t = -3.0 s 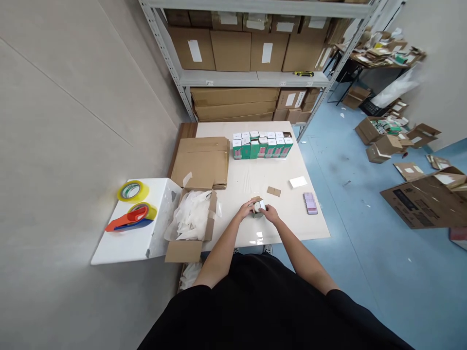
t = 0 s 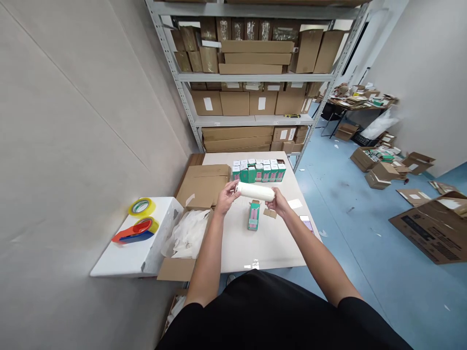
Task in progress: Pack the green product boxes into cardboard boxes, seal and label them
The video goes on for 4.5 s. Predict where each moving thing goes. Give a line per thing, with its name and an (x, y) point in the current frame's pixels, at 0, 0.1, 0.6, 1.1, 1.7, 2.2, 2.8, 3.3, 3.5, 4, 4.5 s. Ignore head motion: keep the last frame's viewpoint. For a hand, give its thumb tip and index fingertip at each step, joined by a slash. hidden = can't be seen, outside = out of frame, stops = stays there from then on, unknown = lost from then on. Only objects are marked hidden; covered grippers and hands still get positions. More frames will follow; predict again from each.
cream white bottle: (255, 192) (258, 194) (259, 181) (247, 186) (246, 185) (248, 186) (250, 186) stops
left hand: (241, 192)/(240, 180) (245, 191)/(246, 180) (242, 174)/(233, 164) (245, 180)/(236, 164) (243, 179)/(232, 165) (250, 181)/(231, 165) (256, 182)/(229, 162) (255, 181)/(231, 163) (254, 180)/(233, 164) stops
right hand: (271, 187)/(267, 193) (269, 192)/(263, 200) (269, 197)/(268, 195) (249, 204)/(255, 191) (247, 203)/(258, 184) (248, 203)/(261, 182) stops

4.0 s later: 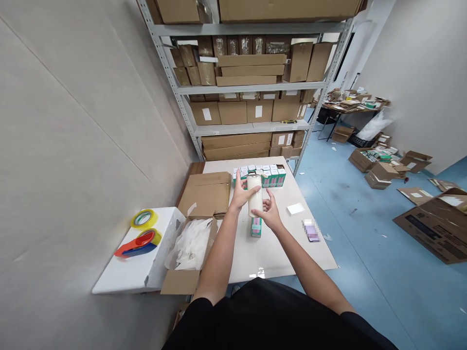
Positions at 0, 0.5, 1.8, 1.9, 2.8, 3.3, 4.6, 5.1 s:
cream white bottle: (255, 195) (253, 194) (254, 203) (255, 207) (274, 218) (270, 204) (257, 231) (259, 230)
left hand: (259, 187)/(237, 168) (257, 187)/(236, 170) (258, 197)/(240, 179) (259, 201)/(243, 183) (257, 219)/(257, 208) (254, 225)/(257, 215) (254, 243)/(255, 232) (253, 243)/(252, 231)
right hand: (252, 211)/(268, 188) (251, 213)/(266, 188) (259, 200)/(262, 184) (258, 200)/(256, 186) (279, 213)/(282, 211) (278, 201)/(282, 200) (252, 227)/(260, 229) (255, 233)/(261, 230)

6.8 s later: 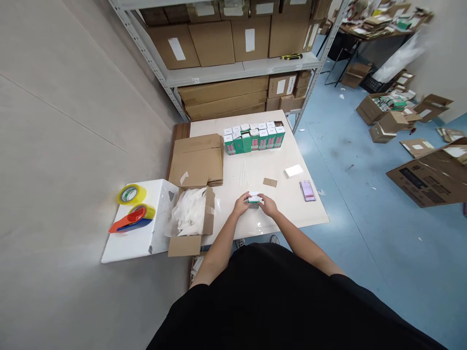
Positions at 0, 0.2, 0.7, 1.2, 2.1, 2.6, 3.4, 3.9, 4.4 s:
green product box: (254, 200) (253, 199) (254, 198) (255, 200) (250, 195) (237, 180) stops
left hand: (250, 204)/(252, 197) (251, 205)/(253, 198) (250, 204)/(253, 199) (252, 203)/(253, 200) (249, 197)/(247, 189) (239, 185)/(234, 175) (239, 188)/(230, 178) (212, 213)/(200, 206) (149, 237)/(138, 231)
right hand: (259, 203)/(257, 195) (260, 202)/(256, 198) (259, 203)/(256, 201) (257, 199)/(260, 198) (254, 195)/(254, 193) (239, 185)/(238, 177) (253, 186)/(249, 177) (229, 204)/(224, 191) (154, 225)/(146, 215)

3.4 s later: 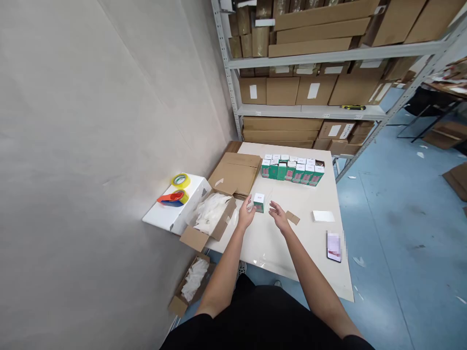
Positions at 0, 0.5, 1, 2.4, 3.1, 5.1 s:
red and blue tape dispenser: (174, 198) (174, 198) (174, 198) (285, 224) (314, 256) (317, 267)
left hand: (256, 207)/(252, 195) (224, 218)/(218, 208) (175, 215)/(171, 207) (241, 200)/(240, 195) (275, 210)/(275, 206) unknown
right hand: (269, 211)/(270, 201) (242, 217)/(242, 204) (182, 208)/(181, 198) (281, 233)/(282, 232) (316, 255)/(318, 254) unknown

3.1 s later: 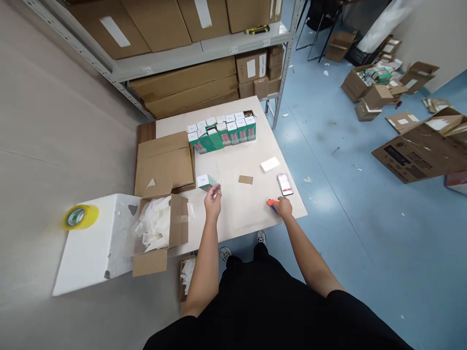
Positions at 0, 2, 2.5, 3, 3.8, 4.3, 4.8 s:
brown cardboard shipping box: (165, 162) hidden (173, 160) (167, 157) (144, 142) (129, 117) (150, 120)

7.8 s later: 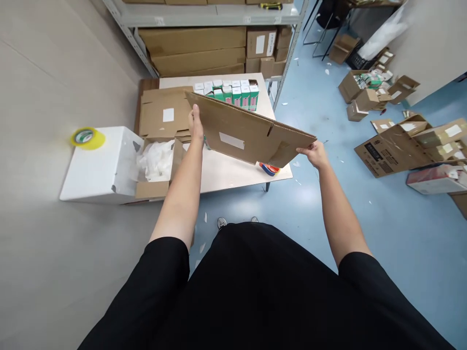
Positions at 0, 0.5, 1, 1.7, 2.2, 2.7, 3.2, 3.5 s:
brown cardboard shipping box: (247, 134) (219, 149) (220, 154) (216, 156) stops
right hand: (295, 150)/(297, 143) (256, 138)/(258, 133) (248, 141)/(250, 133) (241, 149)/(244, 139) (251, 144)/(244, 143) (243, 155)/(246, 143) stops

